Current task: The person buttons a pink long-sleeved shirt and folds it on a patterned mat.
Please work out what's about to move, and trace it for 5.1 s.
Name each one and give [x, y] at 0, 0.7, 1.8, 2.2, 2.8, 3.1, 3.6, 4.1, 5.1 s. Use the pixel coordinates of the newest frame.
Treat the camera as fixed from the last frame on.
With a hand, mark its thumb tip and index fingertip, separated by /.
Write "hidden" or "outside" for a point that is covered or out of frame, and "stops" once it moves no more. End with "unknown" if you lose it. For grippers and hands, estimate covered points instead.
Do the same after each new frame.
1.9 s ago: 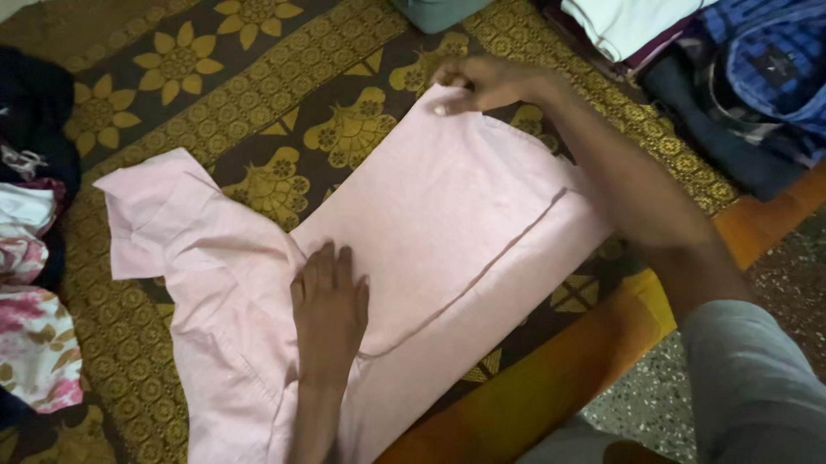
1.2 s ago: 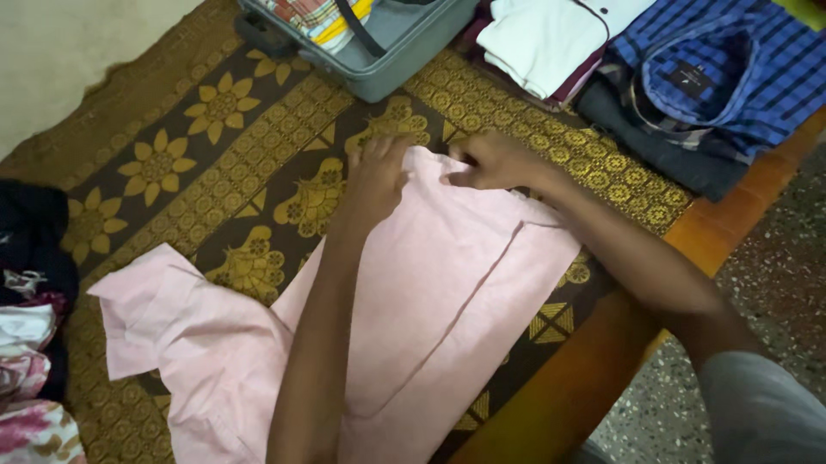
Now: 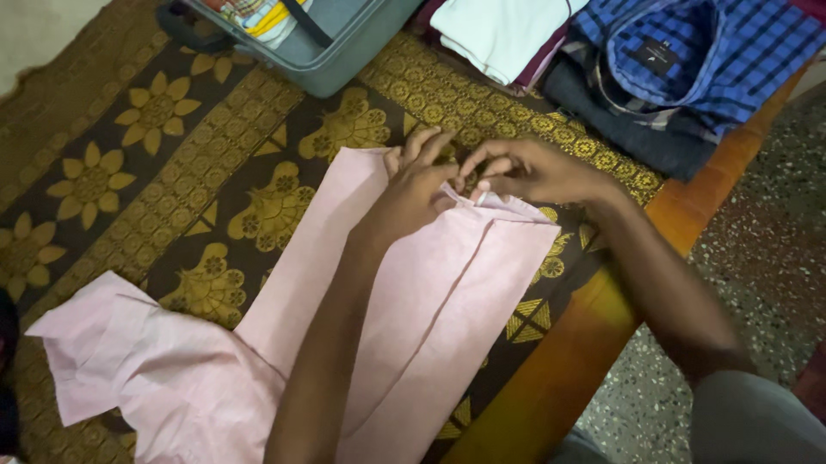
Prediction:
pink long-sleeved shirt: [323, 351] [330, 353] [330, 359] [333, 357] [333, 360] [333, 358] [331, 364] [329, 366] [317, 335]
left hand: [457, 205]/[455, 190] [471, 187]/[479, 188] [482, 205]/[483, 190] [512, 224]/[515, 211] [518, 231]/[534, 215] [538, 234]/[531, 228] [536, 246]/[517, 235] [517, 256]/[504, 247] [393, 400]/[387, 384]
right hand: [483, 190]/[463, 172] [494, 196]/[491, 171] [542, 247]/[549, 235] [547, 248]/[558, 223] [565, 267]/[563, 250] [561, 279]/[550, 252] [559, 279]/[555, 259] [550, 267]/[542, 234] [453, 334]/[443, 321]

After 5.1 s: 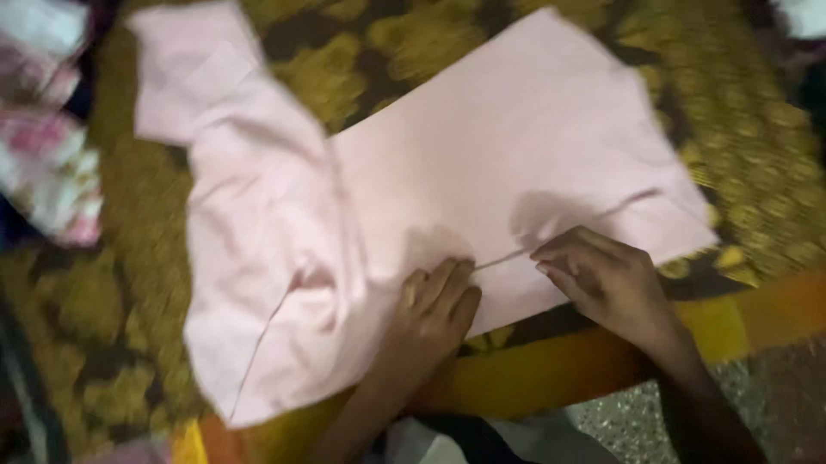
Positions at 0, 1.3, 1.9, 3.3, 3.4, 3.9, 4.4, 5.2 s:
pink long-sleeved shirt: [407, 213] [312, 309] [251, 338] [298, 301] [302, 298] [323, 269] [324, 285] [331, 266]
left hand: [465, 308]/[466, 291] [275, 435]/[250, 421] [265, 427]/[245, 409] [229, 449]/[221, 448] [233, 452]/[223, 452] [248, 453]/[240, 459] outside/[240, 459] outside
right hand: [548, 272]/[544, 256] [130, 209]/[130, 188] [131, 37]/[129, 17] [479, 215]/[476, 189] [481, 230]/[475, 206] [581, 230]/[570, 213] [610, 235]/[618, 223] [578, 250]/[581, 237]

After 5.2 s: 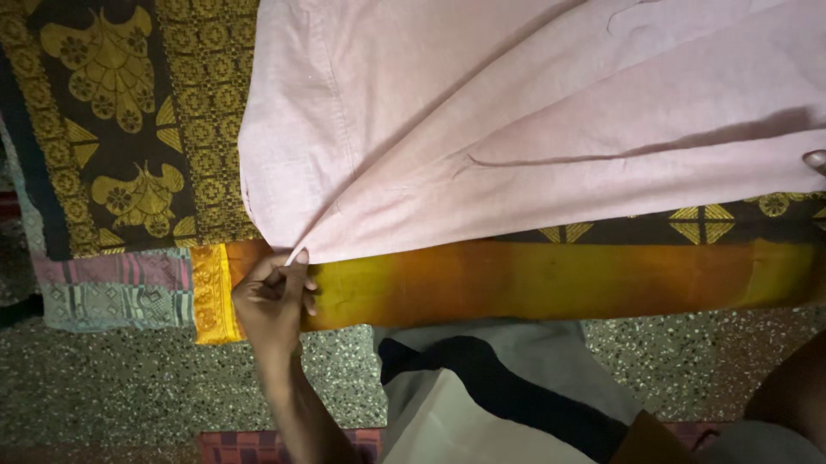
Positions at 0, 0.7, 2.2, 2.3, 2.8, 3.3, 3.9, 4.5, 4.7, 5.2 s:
pink long-sleeved shirt: [484, 84] [482, 84] [502, 87] [500, 90] [470, 87] [440, 100] [452, 74] [470, 70] [471, 77] [468, 78]
left hand: [305, 258]/[308, 260] [384, 185]/[370, 165] [521, 259]/[525, 190] [520, 263]/[526, 195] [511, 260]/[517, 192] [384, 272]/[360, 219] [426, 232]/[427, 192] [466, 209]/[462, 153] [465, 211]/[458, 163] [466, 206]/[457, 166]
right hand: [744, 183]/[743, 175] [794, 127]/[808, 114] [534, 225]/[541, 164] [566, 210]/[580, 146] [786, 126]/outside [527, 160]/[528, 136] [510, 85]/[492, 47] [625, 112]/[621, 91] [586, 167]/[571, 125] [617, 76]/[649, 21]

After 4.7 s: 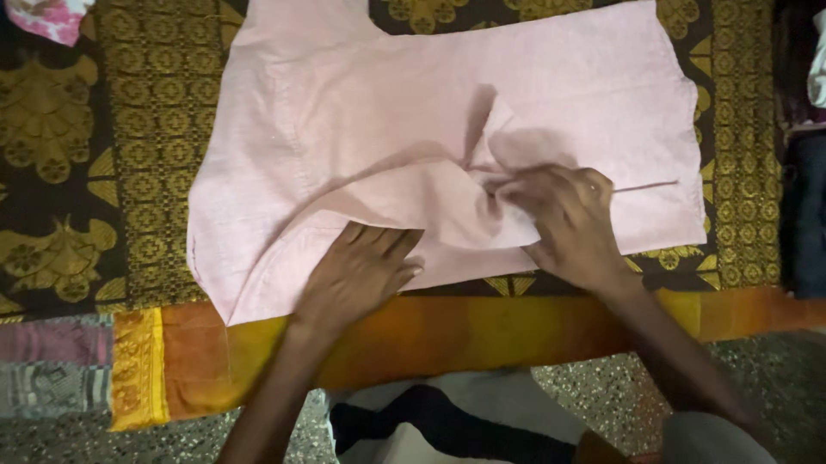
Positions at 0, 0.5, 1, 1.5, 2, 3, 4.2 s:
pink long-sleeved shirt: [426, 148] [423, 148] [426, 152] [438, 157] [442, 159] stops
left hand: [421, 270]/[414, 224] [422, 265]/[413, 227] [425, 259]/[408, 228] [422, 269]/[412, 251] [414, 275]/[406, 257] [407, 269]/[436, 244] [350, 260]/[360, 222]
right hand: [528, 230]/[514, 196] [549, 154]/[571, 113] [721, 174]/[736, 151] [727, 210]/[732, 172] [722, 216]/[741, 188] [688, 204]/[719, 180] [744, 209]/[753, 197]

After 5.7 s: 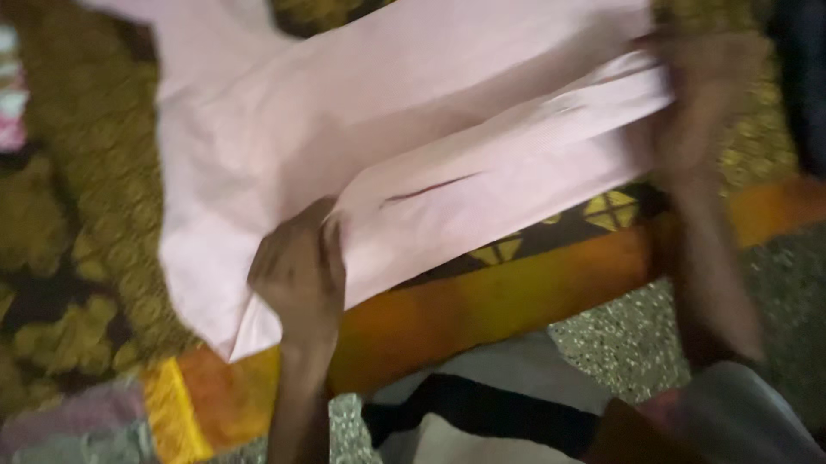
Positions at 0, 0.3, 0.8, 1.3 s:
left hand: [333, 213]/[323, 204] [295, 225]/[287, 228] [291, 282]/[291, 261] [278, 291]/[282, 279]
right hand: [651, 72]/[638, 31] [667, 41]/[667, 9] [664, 86]/[666, 77] [657, 114]/[651, 104]

